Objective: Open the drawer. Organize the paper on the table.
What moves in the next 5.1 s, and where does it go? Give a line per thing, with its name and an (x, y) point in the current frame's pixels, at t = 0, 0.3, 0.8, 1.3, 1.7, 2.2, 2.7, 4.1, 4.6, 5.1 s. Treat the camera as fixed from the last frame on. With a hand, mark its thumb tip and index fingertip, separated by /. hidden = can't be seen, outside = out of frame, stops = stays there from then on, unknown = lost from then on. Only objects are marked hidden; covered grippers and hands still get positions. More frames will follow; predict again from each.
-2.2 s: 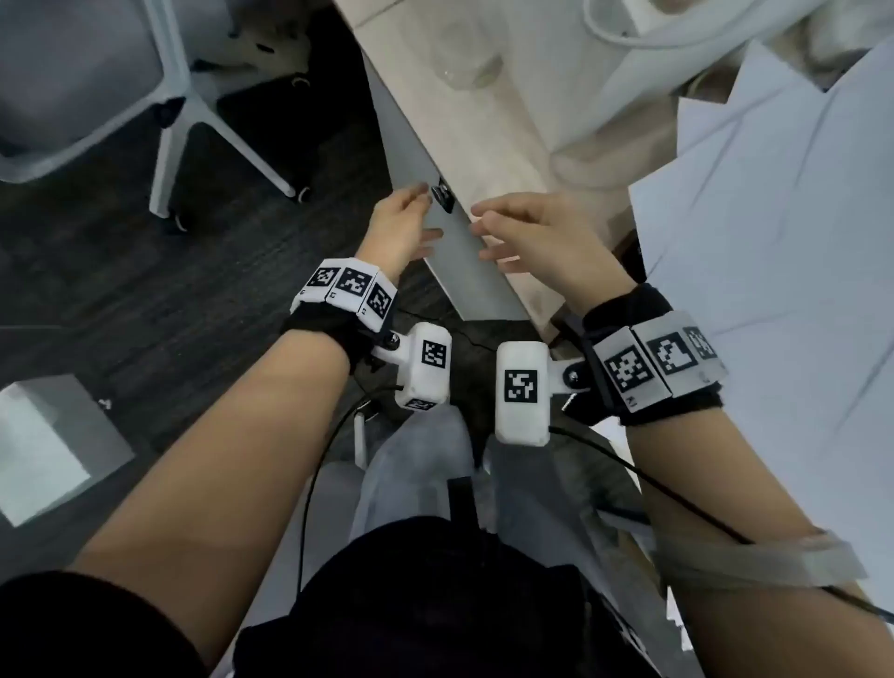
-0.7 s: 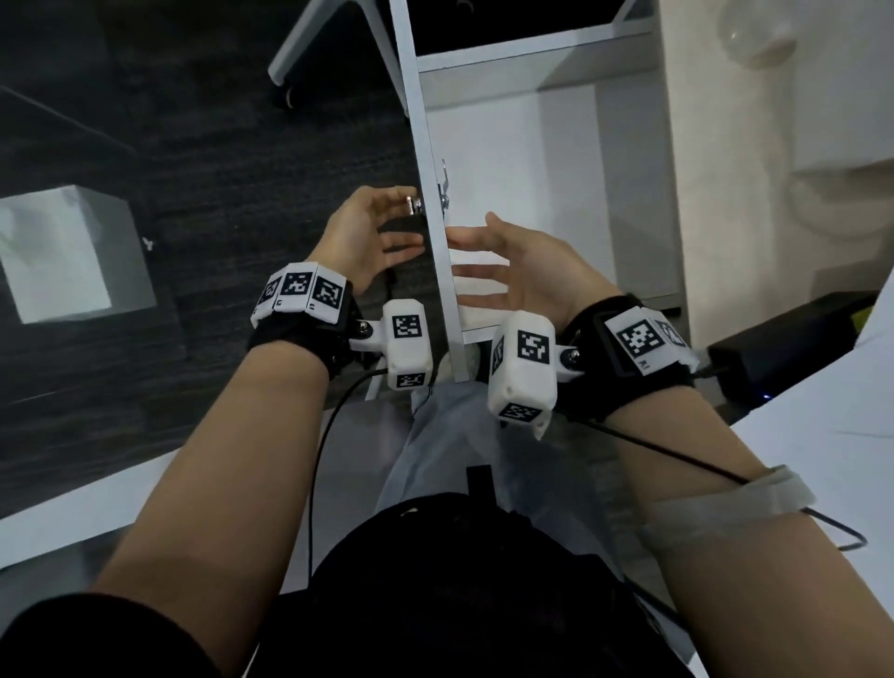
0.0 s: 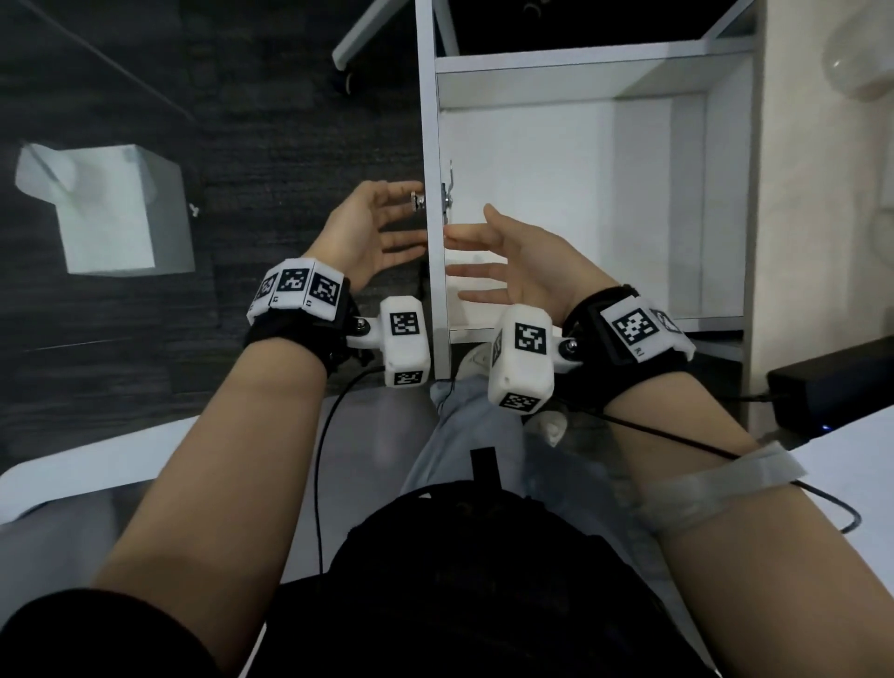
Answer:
white drawer: (587, 203) (545, 210) stops
left hand: (388, 190)/(423, 192) (389, 137)/(411, 144) (708, 4)/outside outside outside outside outside outside outside (846, 664)/outside
right hand: (478, 212)/(444, 238) (519, 204)/(500, 215) (834, 148)/(821, 119) outside outside outside outside outside outside outside

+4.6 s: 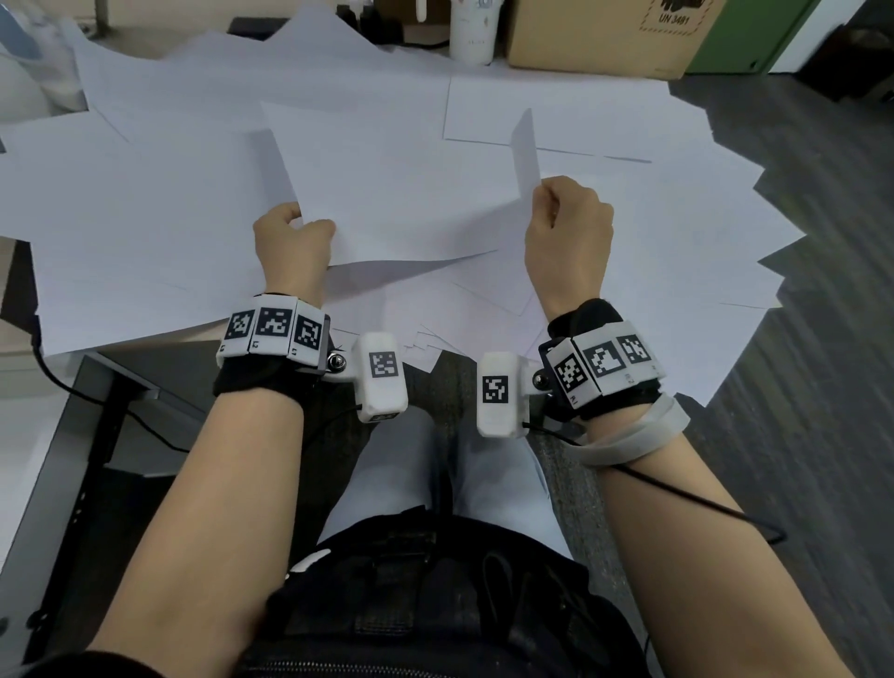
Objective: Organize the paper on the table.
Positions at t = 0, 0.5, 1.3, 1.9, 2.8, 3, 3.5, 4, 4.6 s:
stack of white paper: (398, 185) (396, 215) (367, 218) (356, 212) (318, 152) (346, 129) (392, 141) (398, 145) (375, 142)
white paper sheet: (528, 175) (506, 98) (365, 252) hidden hidden hidden hidden hidden hidden
left hand: (329, 235)/(334, 218) (304, 262)/(311, 225) (237, 224)/(287, 256) (271, 266)/(271, 235) (216, 241)/(221, 212) (250, 223)/(248, 198) (314, 205)/(294, 175) (307, 172)/(307, 175) (247, 158)/(260, 166)
right hand: (554, 197)/(534, 206) (535, 118)/(512, 129) (357, 253)/(347, 255) (393, 243)/(399, 234) (404, 227)/(428, 210) (430, 209)/(427, 191) (472, 207)/(468, 184) (470, 212)/(475, 190) (455, 195)/(449, 177)

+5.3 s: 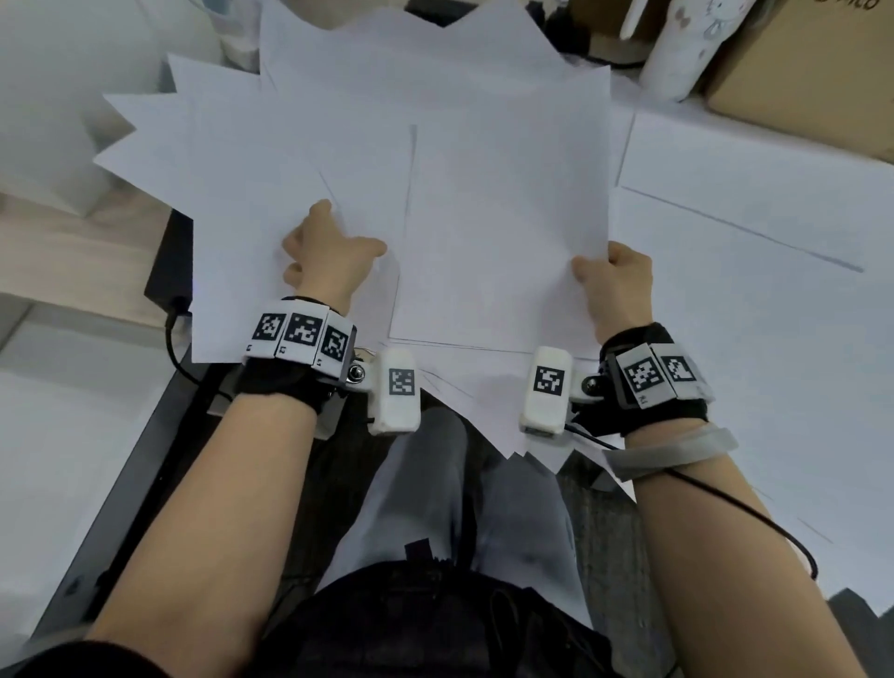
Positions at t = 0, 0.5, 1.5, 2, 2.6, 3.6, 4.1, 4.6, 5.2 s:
stack of white paper: (503, 224) (498, 226) (487, 164) (514, 141) (549, 154) (733, 169) (751, 154) (777, 220) (744, 248)
white paper sheet: (366, 175) (360, 148) (354, 193) (333, 180) (344, 136) hidden hidden hidden hidden
white paper sheet: (747, 182) (747, 182) (747, 182) (747, 182) (747, 182) (747, 182) (747, 182) (747, 182) (628, 159)
left hand: (376, 242)/(329, 208) (384, 197)/(352, 181) (371, 143)/(385, 131) (318, 124)/(293, 116) (384, 183)/(378, 199) (606, 153)/(605, 155) (630, 136)/(630, 143) (624, 172)/(629, 179) (643, 174)/(650, 176)
right hand: (576, 269)/(579, 269) (573, 262)/(574, 264) (578, 213)/(572, 205) (607, 205)/(611, 214) (646, 235)/(656, 221) (772, 274)/(797, 254) (798, 255)/(812, 235) (815, 296)/(831, 294) (796, 312)/(797, 303)

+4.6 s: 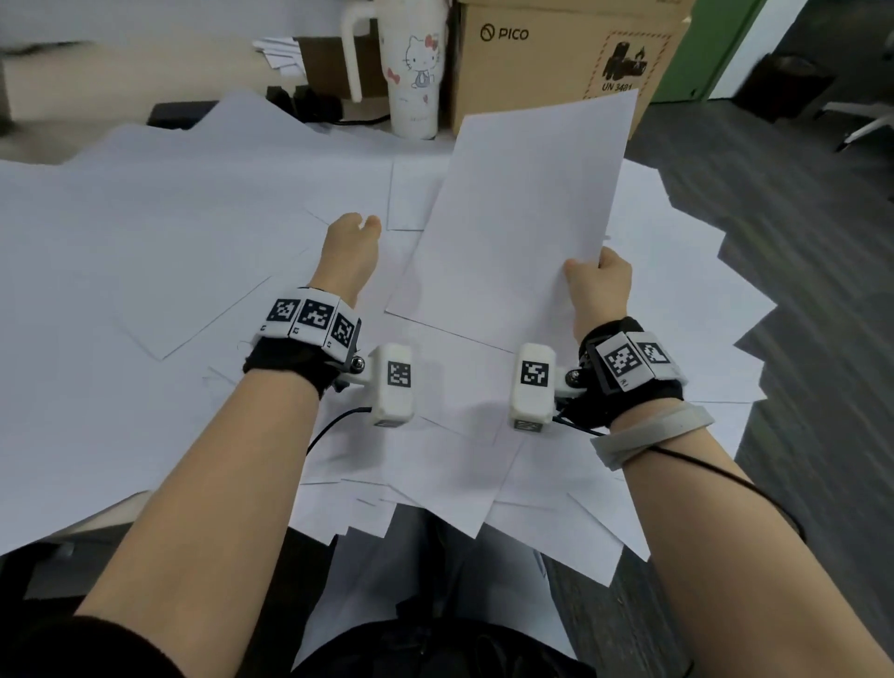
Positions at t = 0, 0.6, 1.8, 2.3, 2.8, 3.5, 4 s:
stack of white paper: (514, 224) (513, 250) hidden (423, 280) (433, 280) (427, 193) (503, 205)
white paper sheet: (416, 193) (440, 173) (315, 259) (287, 331) hidden hidden hidden
left hand: (370, 224)/(368, 231) (404, 214)/(412, 213) (362, 306)/(350, 299) (373, 347)/(379, 334) (388, 351)/(388, 330) (333, 277)/(330, 230) (352, 273)/(324, 257)

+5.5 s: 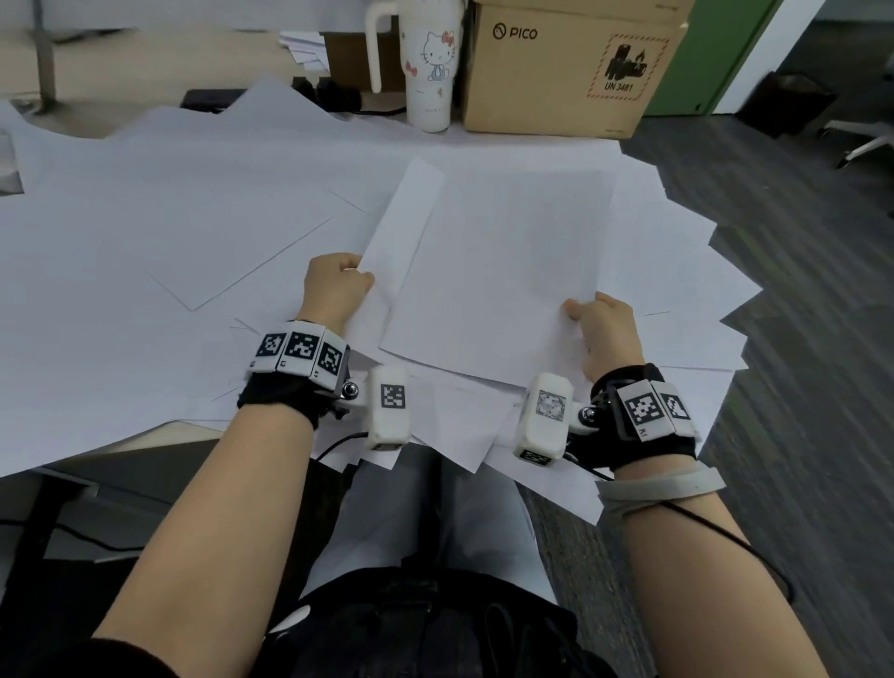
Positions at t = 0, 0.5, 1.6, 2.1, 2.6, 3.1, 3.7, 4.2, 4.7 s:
stack of white paper: (503, 273) (451, 281) (379, 280) (368, 270) (369, 271) (380, 263) (373, 262) (376, 307) (366, 277)
white paper sheet: (395, 245) (261, 128) (373, 266) hidden hidden hidden hidden hidden hidden
white paper sheet: (217, 231) (217, 231) (217, 231) (217, 231) (169, 194) (86, 82) (218, 14) (340, 217) (373, 263)
left hand: (366, 278)/(379, 267) (184, 148)/(188, 135) (285, 301)/(270, 295) (210, 280)/(154, 265) (186, 241)/(180, 253) (143, 115)/(134, 128) outside (253, 253)/(261, 234) (287, 318)/(299, 291)
right hand: (574, 317)/(575, 315) (523, 310)/(515, 309) (452, 283)/(459, 292) (450, 301)/(441, 284) (448, 296)/(434, 272) (446, 301)/(434, 276) (445, 304)/(436, 282) (447, 296)/(441, 293) (438, 294)/(434, 278)

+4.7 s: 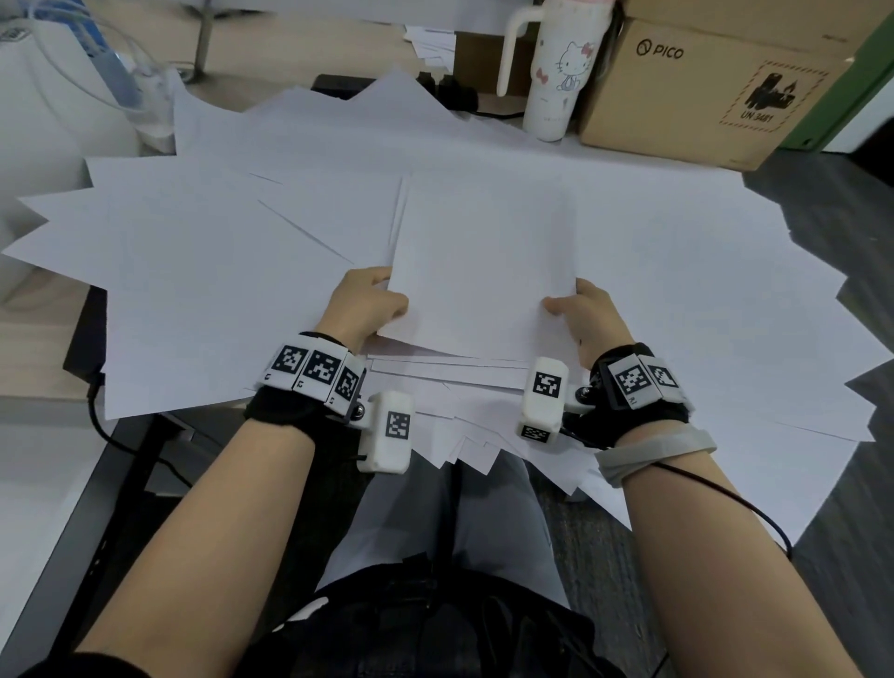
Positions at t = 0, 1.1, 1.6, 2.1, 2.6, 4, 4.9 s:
stack of white paper: (479, 280) (509, 158) (519, 175) (499, 215) (487, 248) (490, 266) (439, 247)
white paper sheet: (338, 210) (338, 210) (338, 210) (338, 210) (361, 160) (443, 217) (425, 237)
left hand: (400, 308)/(415, 284) (395, 158)/(369, 146) (393, 189)/(420, 199) (340, 235)/(312, 232) (383, 245)/(383, 256) (368, 257)/(377, 236) (310, 265)/(284, 239)
right hand: (546, 307)/(543, 290) (545, 258)/(553, 235) (537, 271)/(545, 261) (533, 266)/(535, 264) (524, 288)/(531, 284) (537, 268)/(536, 273) (503, 285)/(508, 282)

